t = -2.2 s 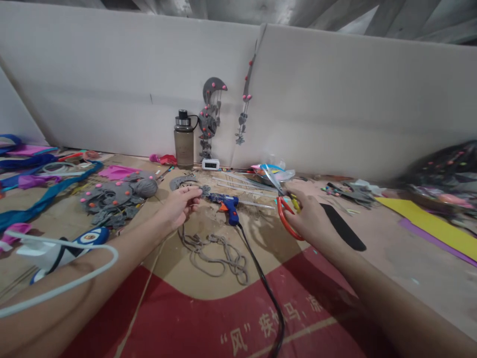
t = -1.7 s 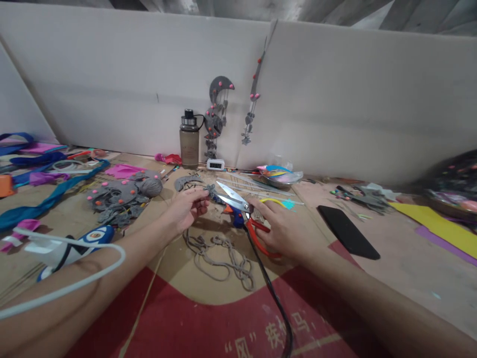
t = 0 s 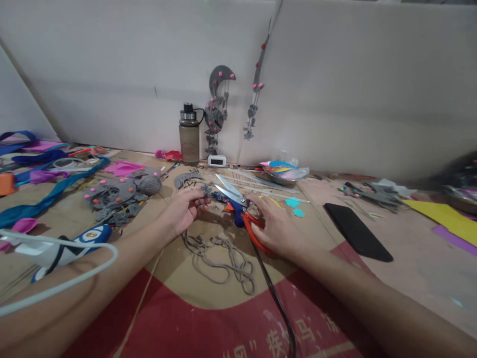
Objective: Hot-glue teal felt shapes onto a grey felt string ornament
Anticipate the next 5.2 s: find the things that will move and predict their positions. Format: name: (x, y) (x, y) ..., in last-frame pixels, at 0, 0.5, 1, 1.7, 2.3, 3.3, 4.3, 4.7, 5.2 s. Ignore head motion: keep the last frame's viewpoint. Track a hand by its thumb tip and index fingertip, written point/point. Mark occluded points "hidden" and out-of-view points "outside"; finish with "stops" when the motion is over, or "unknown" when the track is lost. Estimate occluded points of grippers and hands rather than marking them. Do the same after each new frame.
red and yellow handled scissors: (247, 210) (245, 212) (245, 211) (244, 212) (255, 206) hidden (311, 233) stops
teal and grey felt flower: (208, 191) (209, 187) (210, 187) (209, 188) (211, 192) (203, 189) (208, 192) (201, 193) (208, 202)
length of grey yarn: (220, 259) (220, 259) (220, 259) (220, 259) (220, 259) (220, 259) (232, 227) (236, 247) (244, 259)
left hand: (206, 194)/(202, 192) (207, 191)/(203, 189) (210, 191)/(206, 186) (210, 190)/(205, 184) (212, 194)/(209, 191) (208, 193)/(202, 184) (212, 193)/(211, 186) (205, 193)/(204, 186) (210, 200)/(212, 196)

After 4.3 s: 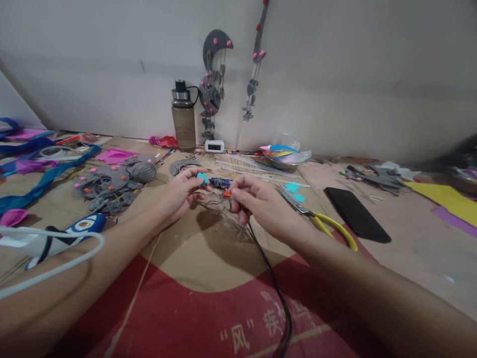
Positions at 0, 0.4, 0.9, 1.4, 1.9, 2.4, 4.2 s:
teal and grey felt flower: (203, 178) (196, 180) (203, 189) (189, 191) stops
length of grey yarn: (227, 214) (232, 233) (240, 245) (245, 214) (254, 267) (218, 274) (210, 215)
left hand: (207, 180)/(206, 172) (200, 179)/(198, 173) (206, 187)/(208, 183) (231, 208)/(238, 191) (235, 281)/(250, 274) (215, 184)/(218, 191) (185, 148)/(184, 155)
right hand: (231, 192)/(232, 196) (224, 210)/(231, 221) (219, 219)/(220, 225) (305, 129)/(308, 140) (310, 132)/(291, 194) (213, 215)/(204, 232) (226, 187)/(222, 176)

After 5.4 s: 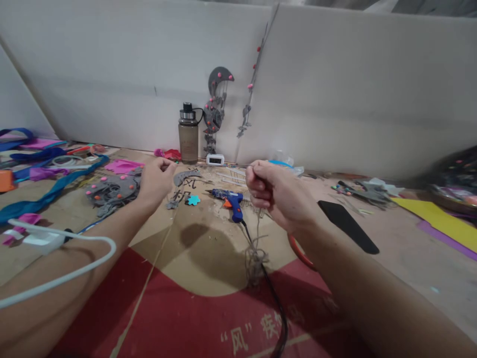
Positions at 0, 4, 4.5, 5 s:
length of grey yarn: (256, 254) (251, 239) (179, 199) (180, 199)
left hand: (177, 165)/(178, 168) (229, 186)/(230, 204) unknown
right hand: (249, 171)/(253, 183) (226, 200)/(226, 212) (229, 195)/(229, 206) (232, 191)/(232, 204)

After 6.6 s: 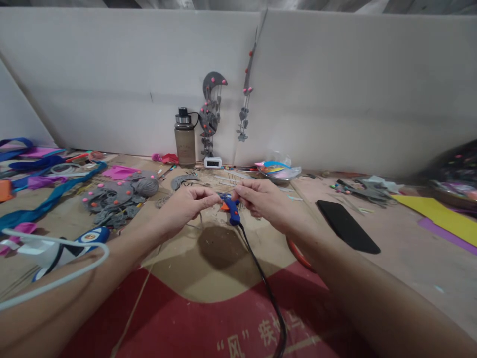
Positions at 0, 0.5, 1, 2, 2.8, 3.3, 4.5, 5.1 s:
teal and grey felt flower: (191, 205) (191, 205) (191, 205) (191, 205) (191, 205) (191, 205) (191, 205) (194, 194)
length of grey yarn: (201, 217) (189, 218) (188, 219) (190, 217) (170, 205) (170, 205) (182, 218) (184, 225)
left hand: (221, 196)/(218, 204) (194, 180)/(195, 183) (192, 185)/(193, 188) (195, 187)/(196, 190) (213, 201)/(212, 209) (218, 203)/(218, 209) (188, 179)/(191, 184) (195, 201)/(196, 200)
right hand: (233, 187)/(235, 201) (220, 206)/(231, 218) (202, 333)/(196, 261) outside (220, 199)/(218, 191) (221, 200)/(218, 201) (199, 237)/(193, 244) (192, 252)/(185, 242)

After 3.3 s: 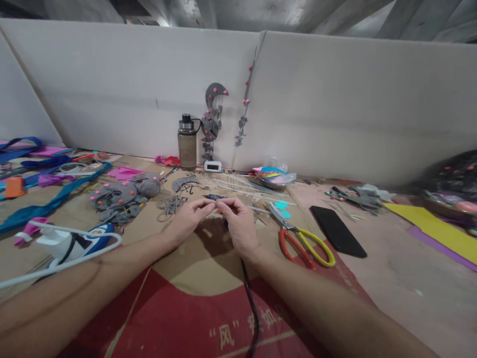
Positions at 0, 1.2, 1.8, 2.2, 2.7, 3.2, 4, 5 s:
teal and grey felt flower: (191, 206) (191, 206) (194, 196) (196, 189) (208, 200) (204, 200) (211, 207) (205, 202)
length of grey yarn: (171, 206) (182, 218) (184, 225) (167, 205) stops
left hand: (216, 206)/(216, 210) (189, 182)/(192, 187) (195, 203)/(196, 202) (200, 189)/(196, 184) (211, 203)/(207, 195) (206, 202)/(202, 200) (213, 210)/(209, 208) (208, 205)/(203, 202)
right hand: (218, 202)/(216, 203) (197, 235)/(192, 242) (191, 250)/(184, 241) (190, 251)/(183, 241) (196, 238)/(192, 231) (199, 244)/(191, 246) (218, 208)/(218, 209) (220, 202)/(221, 207)

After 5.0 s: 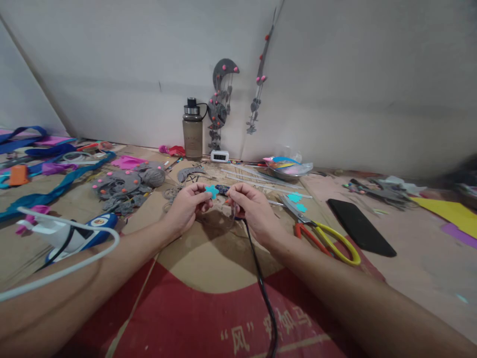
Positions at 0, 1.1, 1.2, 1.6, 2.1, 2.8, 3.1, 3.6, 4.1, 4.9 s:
teal and grey felt flower: (212, 191) (219, 198) (220, 198) (215, 193) (219, 197) (220, 199) (222, 200) (215, 190) (214, 190) (198, 184)
left hand: (216, 194)/(210, 191) (223, 197)/(216, 200) (223, 197)/(217, 201) (217, 191)/(212, 196) (221, 198)/(218, 196) (223, 200)/(217, 199) (224, 201)/(218, 199) (216, 192)/(212, 183) (219, 199)/(216, 184) (210, 186)/(205, 192)
right hand: (230, 191)/(231, 196) (230, 199)/(229, 204) (230, 200)/(229, 204) (228, 197)/(225, 204) (226, 198)/(224, 199) (228, 198)/(226, 202) (229, 199)/(229, 204) (219, 208)/(217, 220) (204, 236)/(201, 233) (284, 223)/(286, 212)

